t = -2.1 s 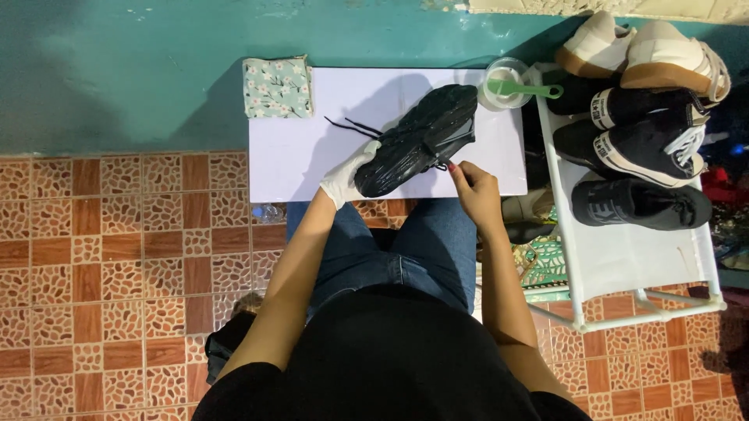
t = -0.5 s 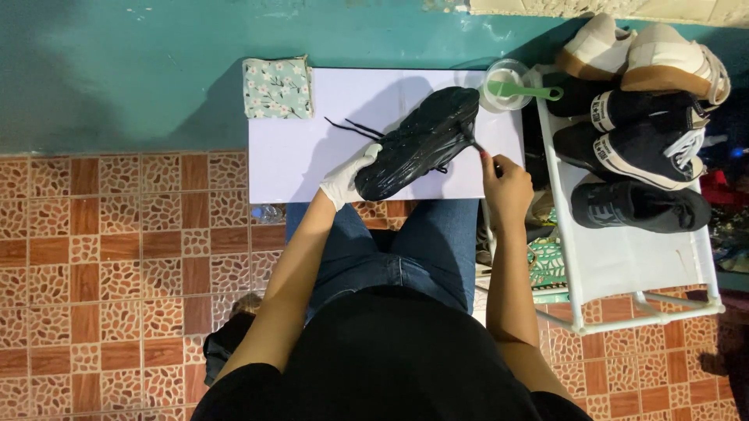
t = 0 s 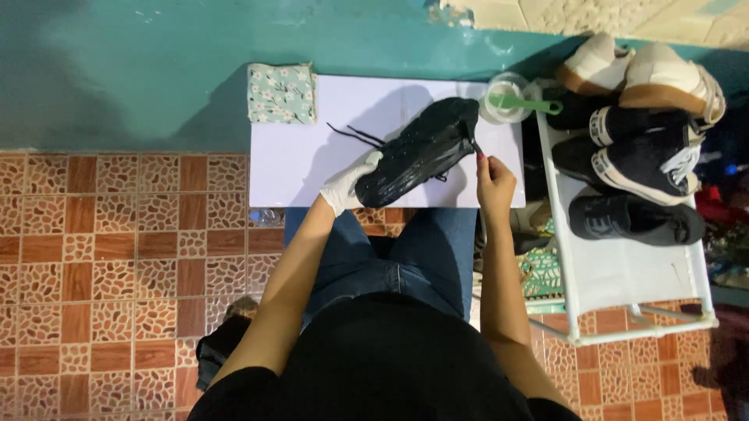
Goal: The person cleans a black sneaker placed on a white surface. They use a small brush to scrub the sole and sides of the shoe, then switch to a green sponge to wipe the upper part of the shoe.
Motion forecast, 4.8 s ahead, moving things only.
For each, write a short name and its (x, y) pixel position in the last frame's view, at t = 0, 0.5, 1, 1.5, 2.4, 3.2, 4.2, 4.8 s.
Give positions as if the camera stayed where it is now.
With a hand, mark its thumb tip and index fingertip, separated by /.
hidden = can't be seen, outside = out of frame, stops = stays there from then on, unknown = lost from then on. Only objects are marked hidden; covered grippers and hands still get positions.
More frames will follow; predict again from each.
small black scrubbing brush: (477, 150) (472, 162) (486, 160) (463, 170) (463, 175) (461, 177) (452, 188) (413, 200)
left hand: (375, 162)/(378, 152) (374, 162)/(378, 151) (389, 173)/(391, 155) (360, 165)/(363, 154) (390, 173)/(382, 155) (396, 177)/(385, 157) (387, 174)/(380, 159) (389, 171)/(384, 153)
right hand: (484, 154)/(478, 175) (478, 167)/(471, 182) (492, 187)/(493, 163) (472, 195)/(468, 171) (468, 203)/(466, 175) (467, 206)/(463, 179) (458, 199)/(457, 203) (419, 207)/(417, 220)

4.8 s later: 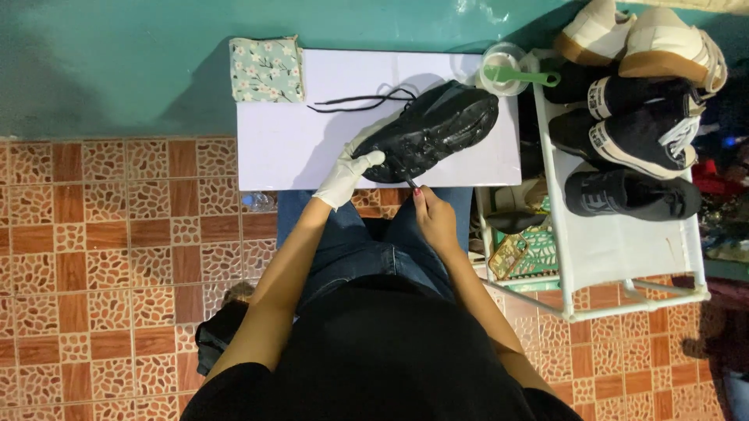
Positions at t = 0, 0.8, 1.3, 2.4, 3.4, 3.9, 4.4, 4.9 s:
small black scrubbing brush: (411, 182) (413, 175) (394, 181) (393, 181) (394, 183) (406, 177) (393, 184) (384, 190)
left hand: (386, 153)/(380, 134) (389, 162)/(381, 129) (369, 173)/(372, 139) (367, 162)/(372, 138) (376, 167)/(378, 127) (374, 154)/(383, 138) (344, 131)/(364, 123) (384, 150)/(379, 128)
right hand: (417, 190)/(415, 203) (419, 185)/(413, 206) (403, 190)/(400, 212) (401, 190)/(399, 212) (404, 191)/(402, 213) (411, 190)/(405, 209) (406, 193)/(403, 216) (398, 198)/(397, 218)

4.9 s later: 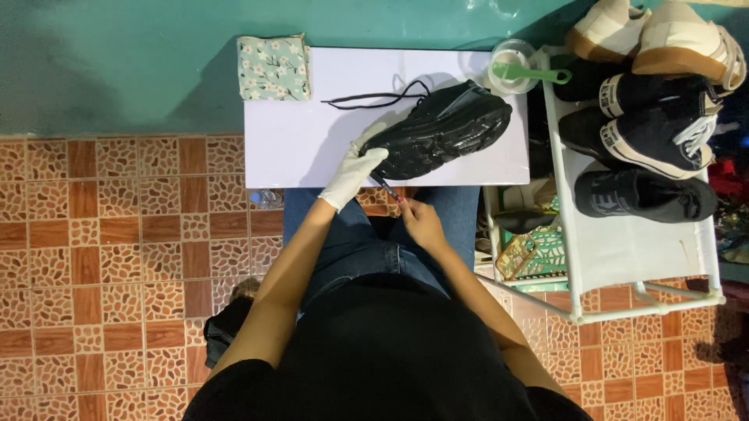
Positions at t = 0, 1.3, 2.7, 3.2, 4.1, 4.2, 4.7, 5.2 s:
small black scrubbing brush: (390, 191) (529, 89) (509, 83) (600, 32) (543, 70) (555, 70) (532, 103) (483, 145)
right hand: (404, 199)/(403, 219) (539, 101)/(529, 125) (525, 84)/(528, 110) (608, 51)/(591, 86) (548, 88)/(543, 108) (563, 81)/(553, 99) (536, 118)/(518, 131) (483, 160)/(478, 169)

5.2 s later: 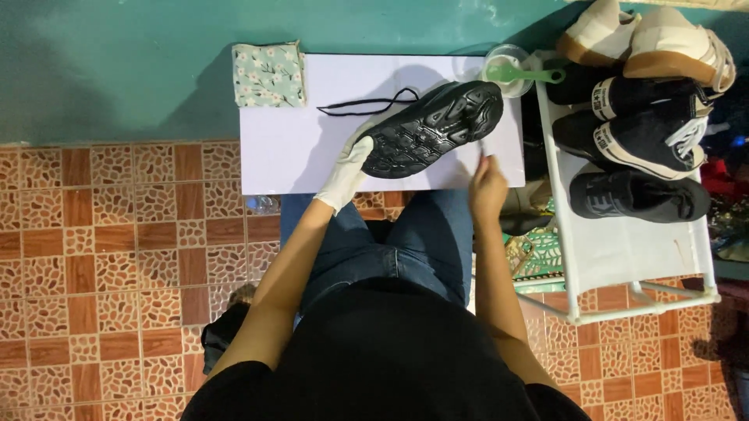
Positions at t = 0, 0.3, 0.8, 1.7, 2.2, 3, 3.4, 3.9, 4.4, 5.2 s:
small black scrubbing brush: (481, 147) (444, 159) (442, 160) (451, 162) (463, 160) (460, 162) (474, 162) (462, 163) (482, 145) (490, 137)
left hand: (386, 149)/(380, 129) (383, 142)/(382, 125) (375, 134)/(373, 121) (369, 139)/(372, 127) (385, 149)/(384, 130) (389, 150)/(384, 134) (390, 147)/(383, 134) (391, 140)/(381, 126) (388, 145)/(382, 132) (383, 161)/(380, 140)
right hand: (482, 162)/(476, 170) (452, 170)/(451, 178) (450, 171)/(449, 181) (456, 174)/(457, 185) (465, 171)/(468, 190) (468, 173)/(468, 189) (472, 175)/(473, 187) (468, 177)/(469, 194) (484, 159)/(483, 178) (490, 148)/(490, 166)

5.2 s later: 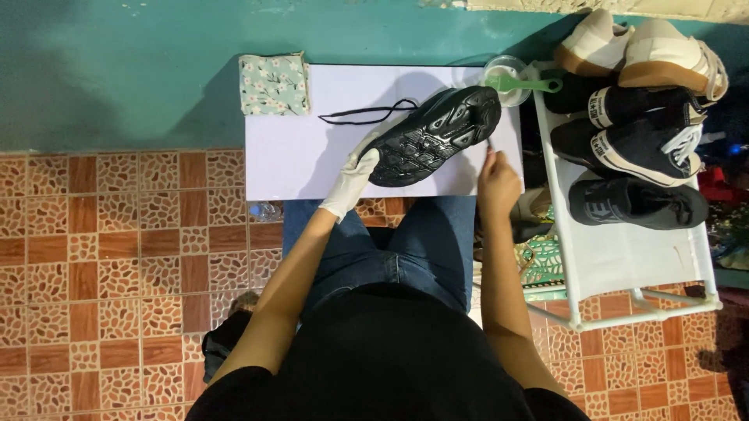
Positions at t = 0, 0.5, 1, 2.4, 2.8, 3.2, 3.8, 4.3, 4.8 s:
small black scrubbing brush: (488, 140) (494, 128) (497, 124) (459, 163) (478, 159) (491, 150) (449, 169) (433, 181) (429, 186)
left hand: (383, 164)/(380, 144) (377, 164)/(371, 154) (375, 156)/(368, 142) (380, 164)/(372, 152) (380, 147)/(371, 141) (384, 149)/(373, 144) (374, 158)/(375, 131) stops
right hand: (488, 151)/(488, 169) (498, 136)/(496, 154) (500, 138)/(493, 157) (469, 175)/(461, 185) (485, 175)/(473, 184) (500, 166)/(486, 174) (454, 182)/(450, 190) (438, 198)/(439, 205) (436, 203)/(439, 213)

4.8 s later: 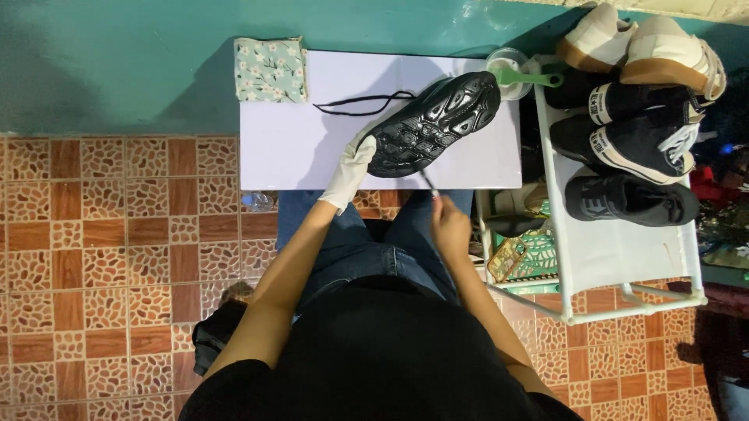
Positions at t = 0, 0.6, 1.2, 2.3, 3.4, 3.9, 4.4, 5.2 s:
small black scrubbing brush: (428, 182) (422, 180) (425, 182) (436, 176) (433, 183) (399, 176) (448, 182) (434, 175)
left hand: (374, 148)/(370, 133) (371, 144)/(369, 133) (378, 150)/(371, 141) (381, 153)/(375, 145) (377, 158)/(379, 147) (370, 158)/(381, 132) (370, 159)/(375, 149) (391, 164)/(387, 130)
right hand: (435, 200)/(438, 210) (432, 197)/(435, 204) (434, 188)/(446, 190) (444, 182)/(456, 180) (435, 190)/(443, 190) (405, 183)/(413, 194) (454, 194)/(461, 198) (439, 181)/(449, 197)

